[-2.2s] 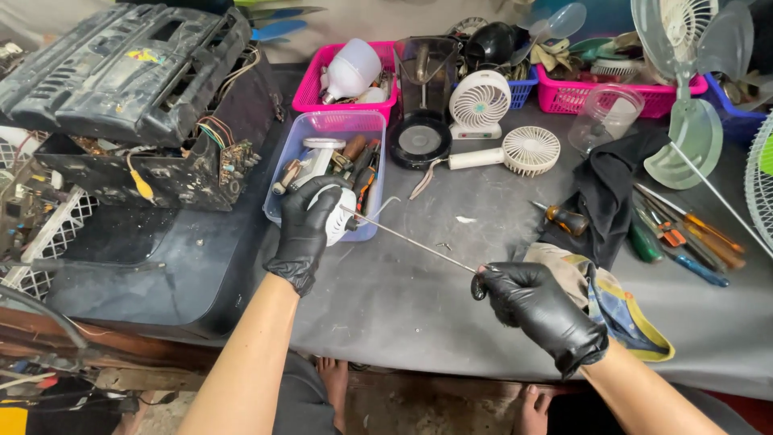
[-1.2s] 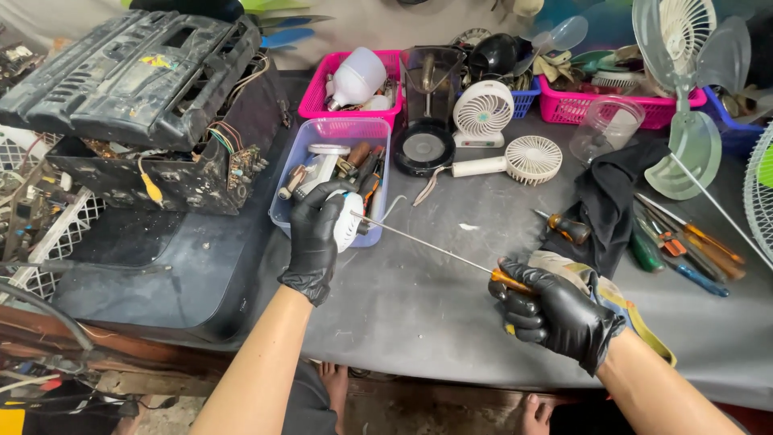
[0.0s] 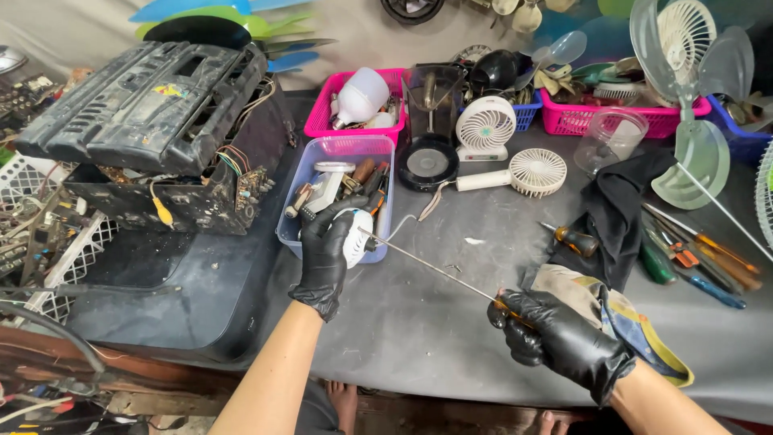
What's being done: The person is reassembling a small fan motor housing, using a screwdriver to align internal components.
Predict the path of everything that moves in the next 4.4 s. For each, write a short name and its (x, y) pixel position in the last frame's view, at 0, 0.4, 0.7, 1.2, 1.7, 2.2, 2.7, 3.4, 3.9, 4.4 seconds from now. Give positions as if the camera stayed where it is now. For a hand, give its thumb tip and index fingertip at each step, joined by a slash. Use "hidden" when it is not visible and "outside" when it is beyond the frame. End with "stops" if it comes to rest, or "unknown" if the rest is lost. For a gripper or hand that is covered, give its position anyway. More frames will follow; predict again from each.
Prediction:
long screwdriver with orange handle: (469, 286) (468, 292) (469, 274) (468, 283) (471, 271) (469, 271) (470, 269) (480, 266) (498, 264) (499, 273)
left hand: (352, 217)/(363, 203) (355, 220)/(367, 210) (345, 214)/(357, 192) (352, 221)/(363, 213) (348, 214)/(363, 208) (342, 213)/(355, 205) (342, 218)/(357, 205) (345, 216)/(360, 209) (338, 212)/(367, 205) (349, 214)/(379, 211)
right hand: (499, 295)/(501, 323) (509, 310)/(509, 320) (513, 280)/(505, 300) (501, 291)/(496, 317) (502, 291)/(501, 281) (520, 262)/(495, 308) (509, 294)/(514, 282) (524, 285)/(526, 269) (545, 285)/(547, 277) (543, 294)/(545, 279)

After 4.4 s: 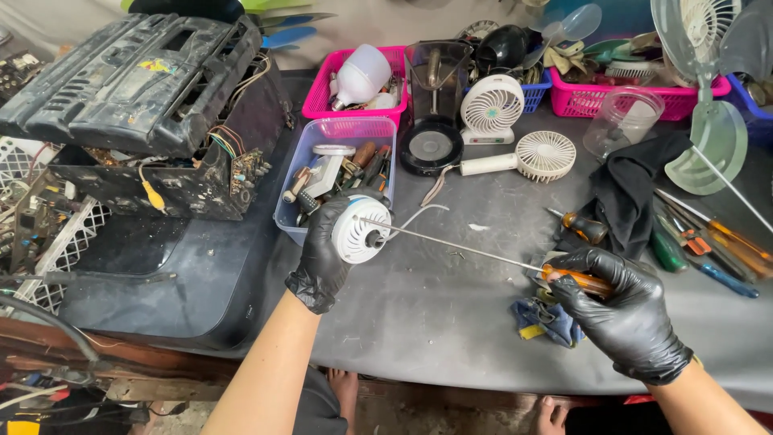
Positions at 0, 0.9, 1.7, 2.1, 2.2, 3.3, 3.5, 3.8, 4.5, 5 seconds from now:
long screwdriver with orange handle: (505, 260) (479, 265) (474, 286) (466, 278) (469, 276) (474, 275) (479, 276) (470, 283) (478, 264) (493, 266)
left hand: (348, 198)/(380, 195) (349, 204)/(361, 194) (360, 211)/(370, 206) (316, 184)/(362, 165) (346, 207)/(360, 198) (346, 205)/(360, 197) (348, 209)/(363, 203) (348, 209)/(371, 205) (351, 205)/(356, 202) (356, 208)/(362, 204)
right hand: (551, 283)/(553, 267) (527, 291)/(519, 277) (514, 312)/(507, 295) (504, 294)/(500, 309) (505, 289)/(502, 308) (514, 275)/(490, 312) (518, 281)/(503, 307) (505, 313)/(498, 285) (529, 269)/(507, 265) (534, 275)/(528, 256)

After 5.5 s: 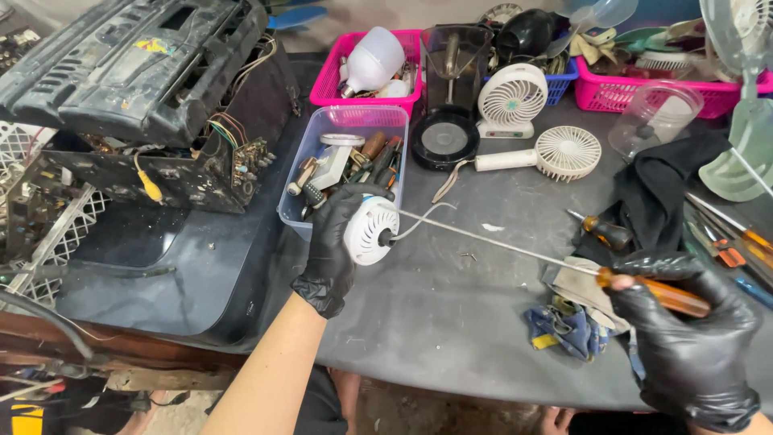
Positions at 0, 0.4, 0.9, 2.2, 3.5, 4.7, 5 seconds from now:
round white fan motor housing with blue stripe: (371, 230) (377, 240) (376, 242) (353, 226) (361, 232) (362, 233) (366, 236)
long screwdriver with orange handle: (556, 261) (562, 265) (552, 269) (477, 300) (479, 288) (495, 283) (494, 294)
left hand: (359, 200)/(379, 197) (362, 204)/(397, 205) (361, 201)/(395, 208) (357, 209)/(369, 204) (361, 208)/(376, 208) (362, 210)/(377, 210) (370, 213)/(383, 213)
right hand: (617, 276)/(633, 272) (636, 264)/(642, 279) (622, 270)/(626, 277) (509, 332)/(504, 309) (517, 305)/(501, 323) (539, 300)/(512, 295) (540, 320)/(525, 299)

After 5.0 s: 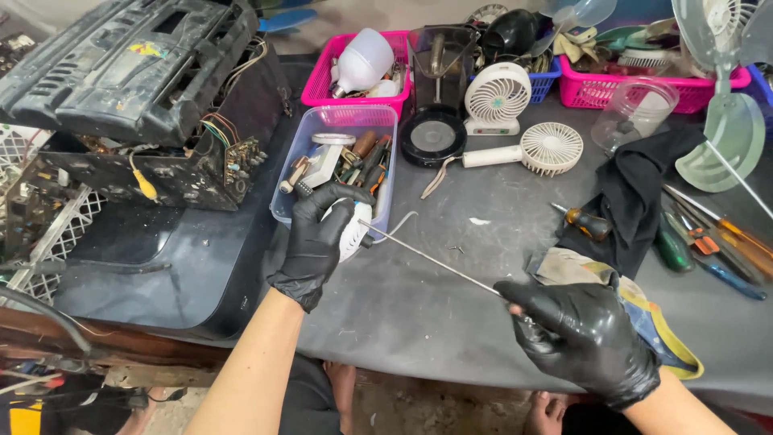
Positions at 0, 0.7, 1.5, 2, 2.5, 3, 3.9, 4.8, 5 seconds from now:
round white fan motor housing with blue stripe: (353, 228) (355, 228) (353, 228) (352, 227) (357, 230) (391, 253) (448, 260) (457, 257) (459, 258)
long screwdriver with orange handle: (473, 280) (485, 266) (493, 255) (492, 264) (513, 261) (503, 208) (499, 213) (507, 205) (503, 207)
left hand: (356, 207)/(369, 206) (352, 204)/(366, 205) (350, 203)/(363, 203) (350, 201)/(361, 199) (343, 202)/(364, 197) (364, 225)/(406, 218) (455, 263)/(445, 221) (450, 255)/(448, 215) (448, 243)/(453, 225)
right hand: (517, 303)/(502, 284) (527, 279)/(509, 292) (531, 279)/(528, 259) (526, 295)/(536, 270) (551, 285)/(560, 267) (522, 252)/(522, 266) (446, 283)/(462, 247) (444, 287)/(472, 227) (428, 290)/(469, 256)

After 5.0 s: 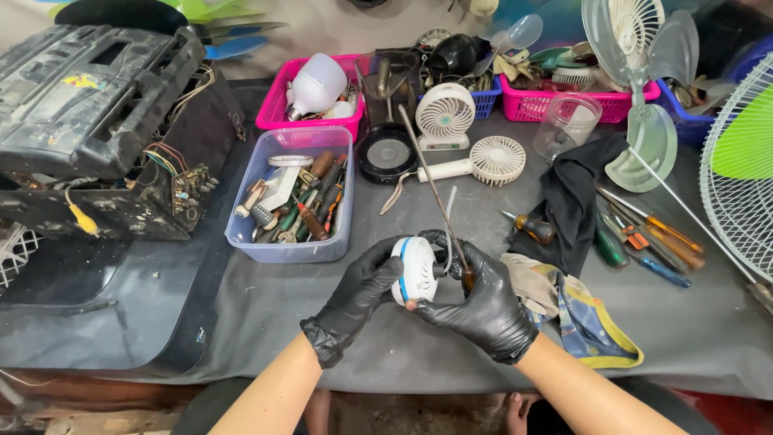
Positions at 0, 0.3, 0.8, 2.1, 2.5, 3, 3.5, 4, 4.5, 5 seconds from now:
round white fan motor housing with blue stripe: (413, 269) (406, 276) (379, 257) (329, 233) (300, 225) (308, 232) (299, 233) (306, 235) (301, 230) (306, 236)
long screwdriver with orange handle: (446, 217) (415, 231) (460, 208) (452, 290) (447, 293) (436, 298) (434, 306) (427, 305) (425, 288) (458, 283)
left hand: (403, 256)/(409, 238) (405, 256)/(418, 248) (365, 230)/(393, 236) (305, 228)/(306, 212) (286, 216)/(310, 170) (306, 222)/(325, 198) (296, 220)/(307, 163) (302, 222)/(318, 202) (301, 216)/(311, 176) (299, 216)/(312, 172)
right hand: (381, 302)/(418, 267) (396, 309)/(425, 249) (452, 271)/(473, 267) (488, 302)/(494, 293) (487, 328)/(493, 304) (469, 318)/(454, 315) (473, 314)/(450, 331) (466, 317)/(447, 301) (477, 315)/(467, 303) (505, 303)/(524, 273)

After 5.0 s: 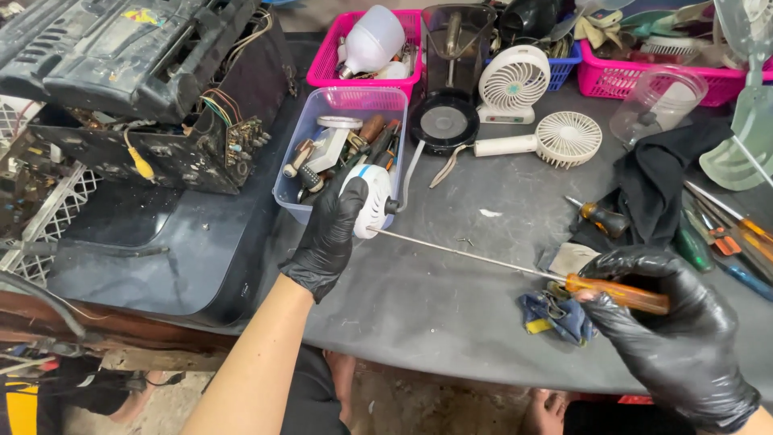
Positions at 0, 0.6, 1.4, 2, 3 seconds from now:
long screwdriver with orange handle: (527, 269) (543, 271) (564, 267) (551, 275) (530, 259)
left hand: (366, 178)/(380, 131) (363, 186)/(392, 176) (347, 184)/(373, 167) (345, 190)/(363, 166) (364, 187)/(392, 168)
right hand: (582, 299)/(611, 268) (634, 301)/(662, 270) (661, 269)/(668, 269) (642, 288)/(652, 284) (591, 287)/(581, 260)

